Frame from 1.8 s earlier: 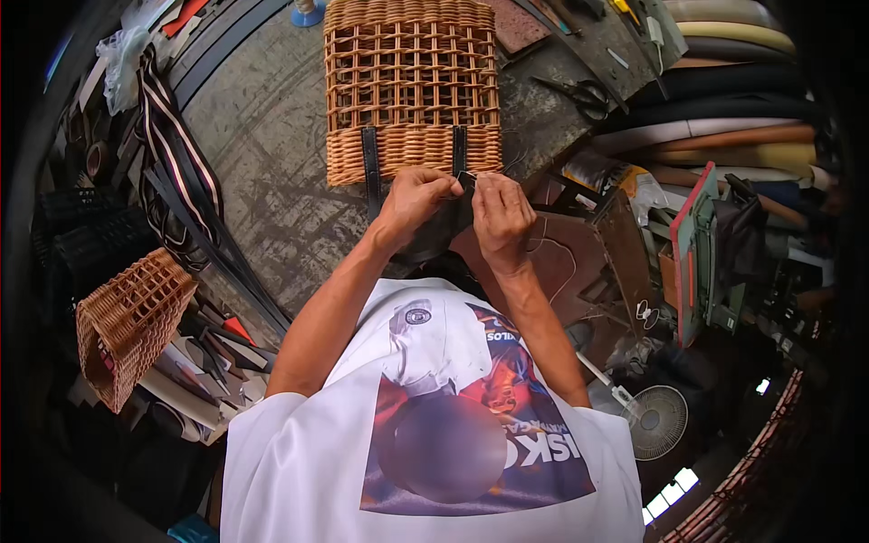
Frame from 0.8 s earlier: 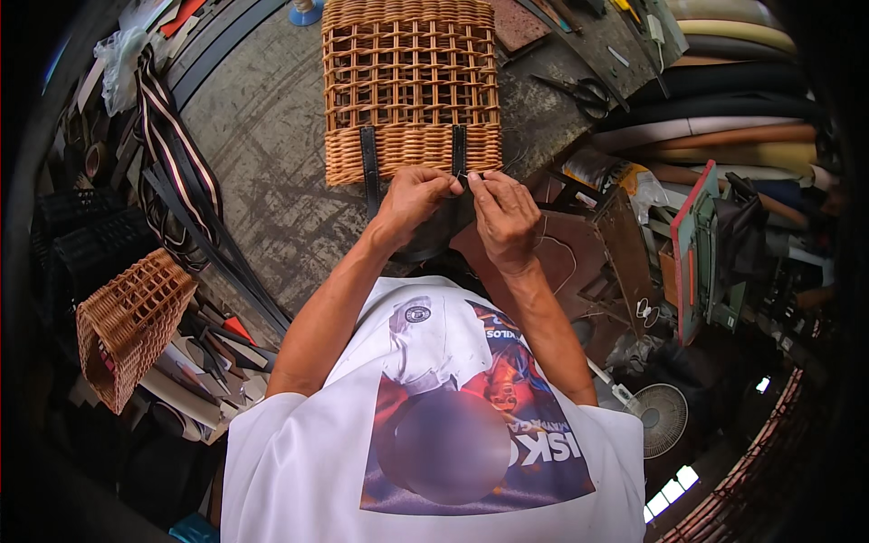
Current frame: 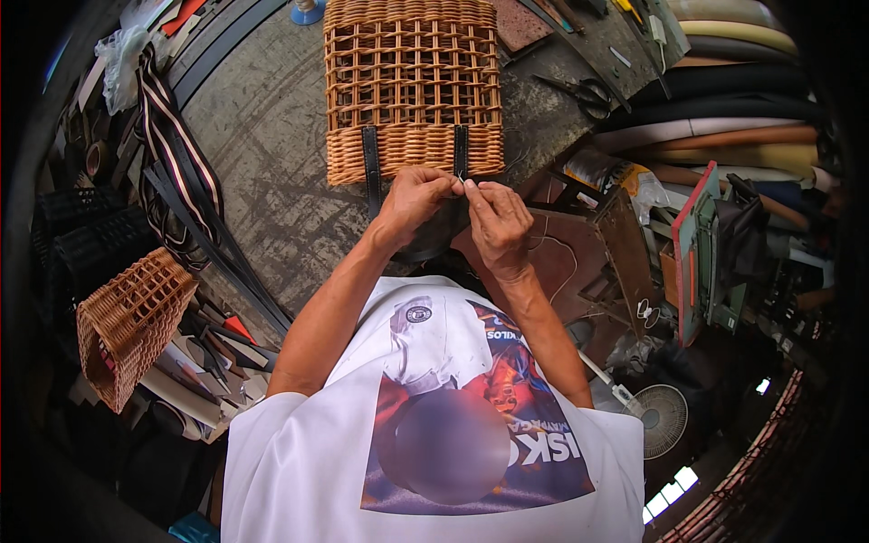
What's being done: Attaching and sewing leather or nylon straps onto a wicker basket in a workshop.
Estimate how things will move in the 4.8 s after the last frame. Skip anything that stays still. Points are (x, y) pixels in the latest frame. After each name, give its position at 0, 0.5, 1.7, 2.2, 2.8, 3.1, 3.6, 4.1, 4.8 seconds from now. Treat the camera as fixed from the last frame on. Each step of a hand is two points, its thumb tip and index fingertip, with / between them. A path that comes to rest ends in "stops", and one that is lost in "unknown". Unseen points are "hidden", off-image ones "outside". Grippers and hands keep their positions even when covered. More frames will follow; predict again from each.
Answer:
right hand: (477, 198)/(473, 180) (484, 189)/(482, 173) (485, 192)/(481, 174) (487, 185)/(484, 169) (483, 200)/(474, 176) (484, 198)/(473, 174) (478, 193)/(475, 178) (467, 178)/(465, 171) (475, 183)/(481, 178)

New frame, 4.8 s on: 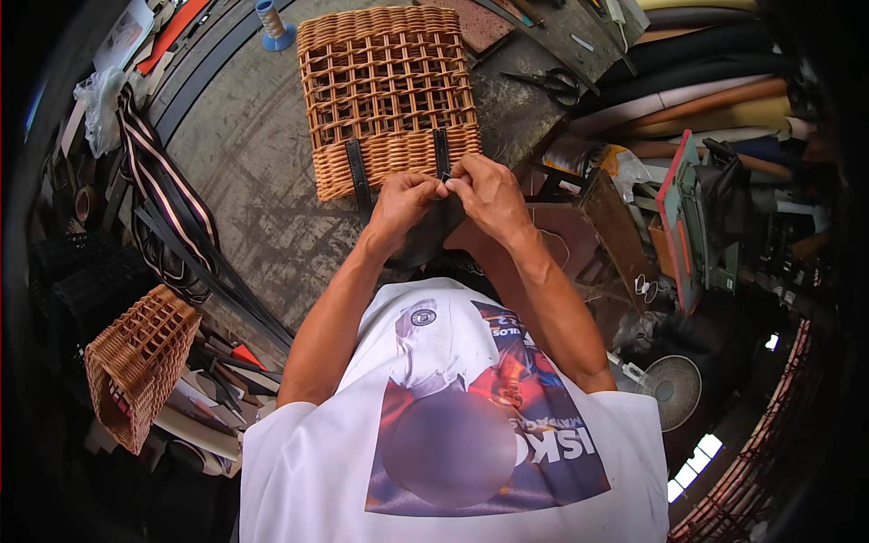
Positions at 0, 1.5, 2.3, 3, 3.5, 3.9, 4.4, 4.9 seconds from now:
sewing needle with pale thread: (445, 181) (435, 181) (453, 193) hidden hidden hidden (512, 241) (543, 364)
left hand: (438, 187)/(448, 195) (412, 177)/(423, 185) (411, 181)/(422, 188) (415, 185)/(426, 194) (417, 194)/(428, 198) (421, 196)/(430, 201) (419, 181)/(430, 190) (415, 173)/(425, 182)
right hand: (461, 181)/(466, 176) (443, 212)/(440, 184) (467, 207)/(462, 195) (443, 166)/(424, 166) (426, 174)/(419, 163) (432, 184)/(430, 180) (515, 243)/(512, 245) (546, 368)/(547, 369)

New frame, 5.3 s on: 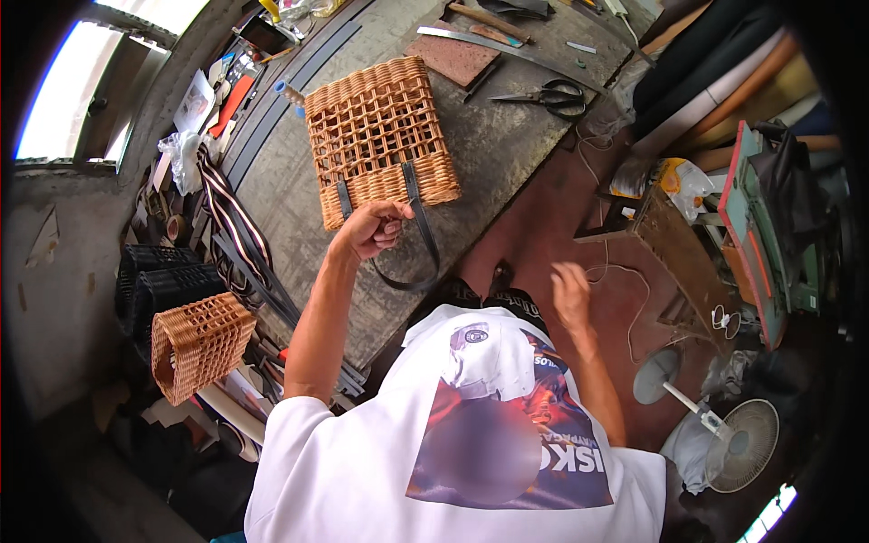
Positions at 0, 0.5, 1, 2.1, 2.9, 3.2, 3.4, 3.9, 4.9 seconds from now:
tan wicker basket with black strap handle: (380, 140) (376, 140) (376, 144) (375, 145) (377, 143) (378, 143) (397, 152) (411, 175) (391, 144)
sewing needle with pale thread: (563, 360) (414, 187) (454, 220) (455, 233) (506, 302) (541, 290) (574, 254) (508, 208) (466, 192)
left hand: (401, 206)/(410, 215) (403, 203)/(413, 207) (400, 207)/(400, 203) (386, 211)/(411, 201) (389, 210)/(402, 171) (377, 142)/(399, 107) (392, 99)/(387, 84) (405, 139)/(407, 72) (411, 113)/(410, 124)
right hand: (561, 282)/(561, 271) (425, 196)/(425, 191) (459, 221)/(459, 214) (464, 235)/(457, 234) (515, 304)/(509, 303) (555, 304)/(544, 297) (593, 274)/(582, 262) (522, 226)/(514, 215) (480, 207)/(474, 197)

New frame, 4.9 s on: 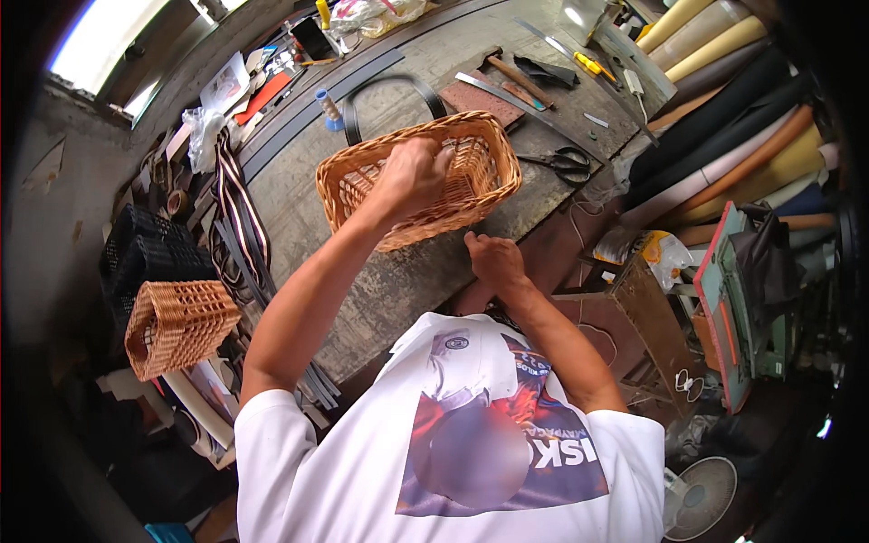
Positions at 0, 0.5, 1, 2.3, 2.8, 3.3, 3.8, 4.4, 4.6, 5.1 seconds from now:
sewing needle with pale thread: (468, 235) (528, 282) (592, 328) (475, 125) hidden hidden hidden hidden hidden (466, 135)
left hand: (445, 156)/(440, 165) (432, 128)/(441, 133) (425, 127)/(431, 136) (433, 138)/(435, 146) (434, 141)/(436, 143) (432, 144)/(435, 146) (431, 147)/(430, 149) (436, 145)/(436, 148) (434, 145)/(432, 148) (435, 157)/(431, 156)
right hand: (479, 250)/(475, 240) (537, 293)/(534, 285) (610, 330)/(607, 325) (480, 129)/(485, 133) (465, 130)/(475, 131) (469, 129)/(477, 135) (469, 125)/(475, 128) (450, 133)/(466, 130) (446, 130)/(457, 127) (458, 145)/(476, 116)

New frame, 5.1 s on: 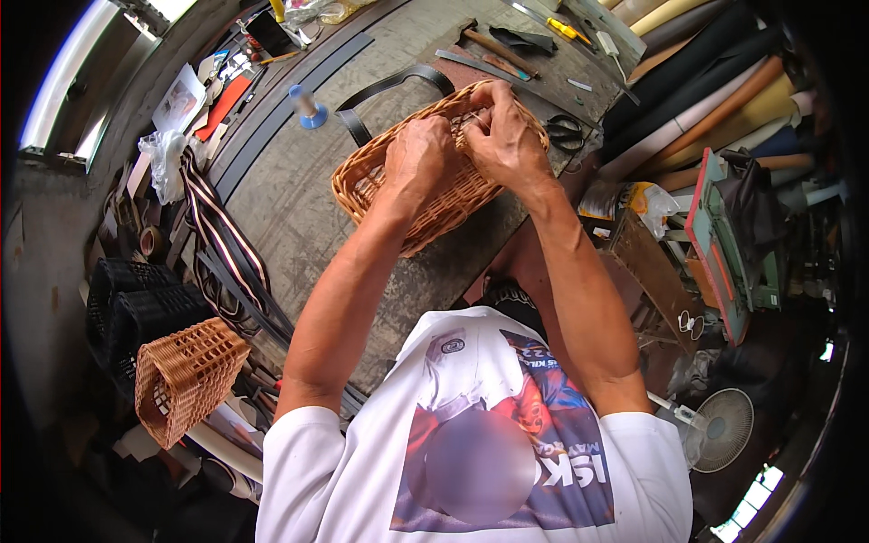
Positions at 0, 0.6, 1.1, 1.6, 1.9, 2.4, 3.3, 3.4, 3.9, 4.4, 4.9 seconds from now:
sewing needle with pale thread: (478, 117) (561, 203) (633, 321) (648, 329) (659, 342) (463, 122) (453, 127) hidden hidden hidden hidden
left hand: (448, 143)/(440, 143) (448, 137)/(443, 142) (444, 137)/(440, 141) (435, 139)/(430, 141) (436, 142)/(433, 142) (450, 147)/(442, 145) (453, 154)/(455, 141) (451, 137)/(455, 114) (452, 108)/(444, 79) (449, 110)/(443, 87) (454, 107)/(443, 97)
right hand: (472, 128)/(486, 96) (582, 217)/(581, 211) (647, 316)/(646, 315) (661, 316)/(660, 314) (669, 335)/(667, 334) (484, 129)/(482, 127) (462, 118)/(467, 126) (465, 117)/(469, 123) (462, 119)/(466, 122) (458, 124)/(464, 124) (461, 127)/(466, 120)

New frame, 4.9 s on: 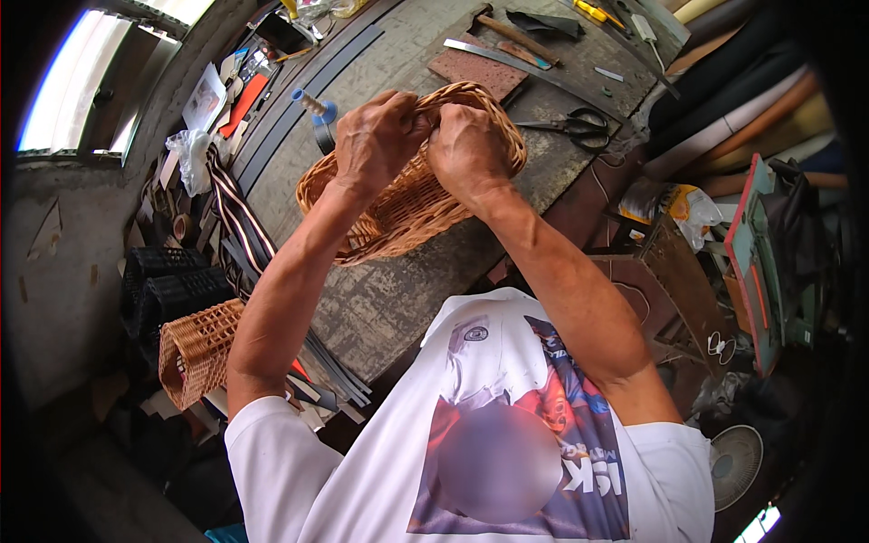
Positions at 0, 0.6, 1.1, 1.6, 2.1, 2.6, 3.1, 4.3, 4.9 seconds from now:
sewing needle with pale thread: hidden (500, 20) (447, 124) (440, 93) (415, 194) (416, 206) (433, 202) (701, 334) (532, 150)
left hand: (425, 114)/(415, 103) (423, 119)/(417, 105) (420, 121)/(416, 104) (427, 121)/(414, 114) (406, 107)/(403, 67) (414, 119)/(428, 122) (411, 122)/(427, 121) (399, 122)/(409, 123) (406, 131)/(419, 138)
right hand: (436, 134)/(444, 125) (519, 22)/(493, 41) (454, 153)/(462, 154) (465, 78)/(445, 88) (431, 213)/(429, 205) (436, 230)/(433, 220) (468, 234)/(451, 210) (707, 336)/(704, 331) (542, 155)/(545, 158)

